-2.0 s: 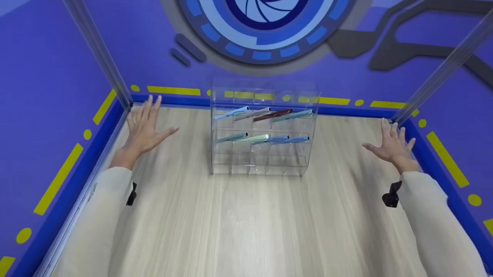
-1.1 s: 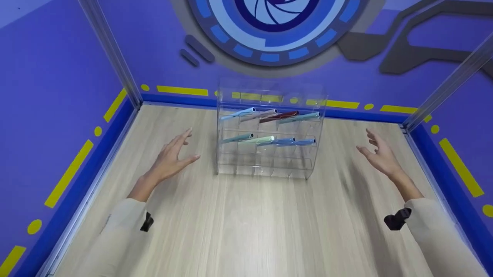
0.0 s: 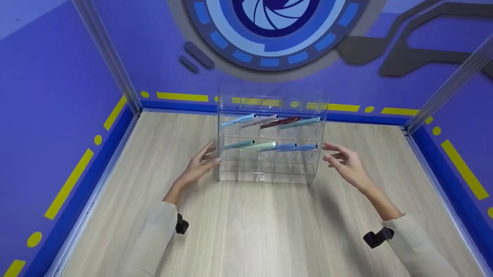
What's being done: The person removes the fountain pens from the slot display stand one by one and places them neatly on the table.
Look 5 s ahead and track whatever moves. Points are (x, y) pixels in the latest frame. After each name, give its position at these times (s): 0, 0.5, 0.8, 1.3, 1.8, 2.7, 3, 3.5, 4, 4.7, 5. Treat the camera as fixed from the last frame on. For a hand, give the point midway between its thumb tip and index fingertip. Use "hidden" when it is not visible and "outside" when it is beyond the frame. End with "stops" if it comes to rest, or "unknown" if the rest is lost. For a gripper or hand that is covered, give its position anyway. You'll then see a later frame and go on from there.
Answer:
blue fountain pen: (302, 148) (302, 148) (301, 148) (306, 147) (317, 145) (336, 157) (336, 163) (332, 171) (326, 178) (320, 185) (319, 186)
right hand: (327, 154) (310, 148) (304, 150) (309, 148) (326, 143) (339, 148) (339, 153) (336, 162) (331, 170) (321, 177) (319, 180)

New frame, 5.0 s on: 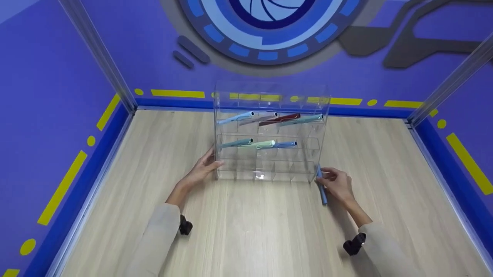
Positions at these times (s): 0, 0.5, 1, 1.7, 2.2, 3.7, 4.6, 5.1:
blue fountain pen: (281, 145) (281, 145) (281, 145) (281, 145) (281, 145) (280, 145) (288, 145) (296, 145)
right hand: (321, 177) (320, 177) (321, 178) (328, 170) (314, 157) (284, 149) (295, 147) (304, 146)

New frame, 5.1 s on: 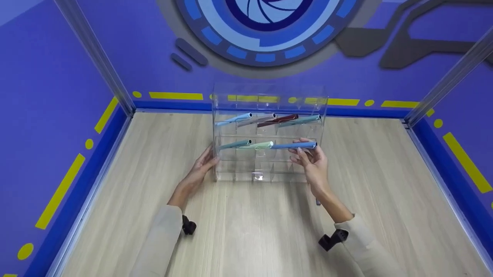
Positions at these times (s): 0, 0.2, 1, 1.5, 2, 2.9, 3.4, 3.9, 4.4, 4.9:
blue fountain pen: (294, 145) (297, 146) (311, 152) (327, 159) (338, 166) (337, 174) (334, 178) (331, 185) (329, 185) (327, 183)
right hand: (302, 147) (306, 148) (321, 150) (336, 152) (343, 158) (342, 168) (336, 172) (331, 179) stops

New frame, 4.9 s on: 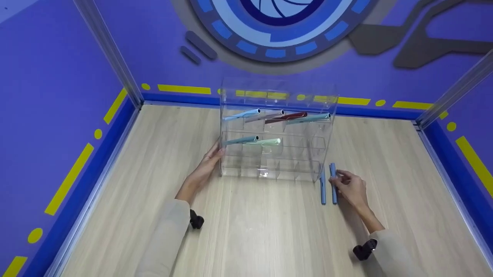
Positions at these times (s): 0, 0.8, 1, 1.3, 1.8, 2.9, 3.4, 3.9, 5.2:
right hand: (336, 177) (334, 167) (327, 166) (319, 164) (304, 165) (288, 152) (283, 148) (276, 146) (274, 145)

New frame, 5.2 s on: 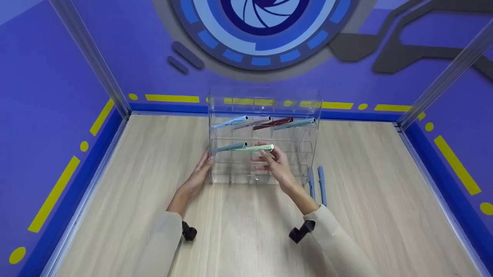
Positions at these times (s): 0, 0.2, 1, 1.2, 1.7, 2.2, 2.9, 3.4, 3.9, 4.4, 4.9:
pale green fountain pen: (256, 148) (258, 149) (267, 148) (270, 147) (273, 151) (282, 157) (291, 164) (297, 169) (302, 173) (311, 178) (321, 182)
right hand: (263, 151) (265, 151) (274, 149) (279, 148) (282, 149) (288, 151) (295, 157) (299, 162) (305, 165) (315, 168) (324, 172)

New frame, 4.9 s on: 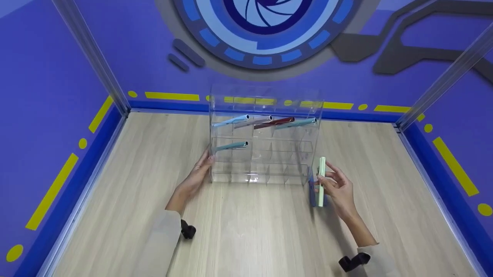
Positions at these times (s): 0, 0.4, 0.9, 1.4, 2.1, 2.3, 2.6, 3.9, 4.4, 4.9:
pale green fountain pen: (321, 182) (333, 183) (341, 183) (342, 185) (335, 186) stops
right hand: (324, 172) (335, 174) (345, 176) (343, 180) (335, 180) (334, 181) (334, 181) (324, 170) (298, 166) (274, 161)

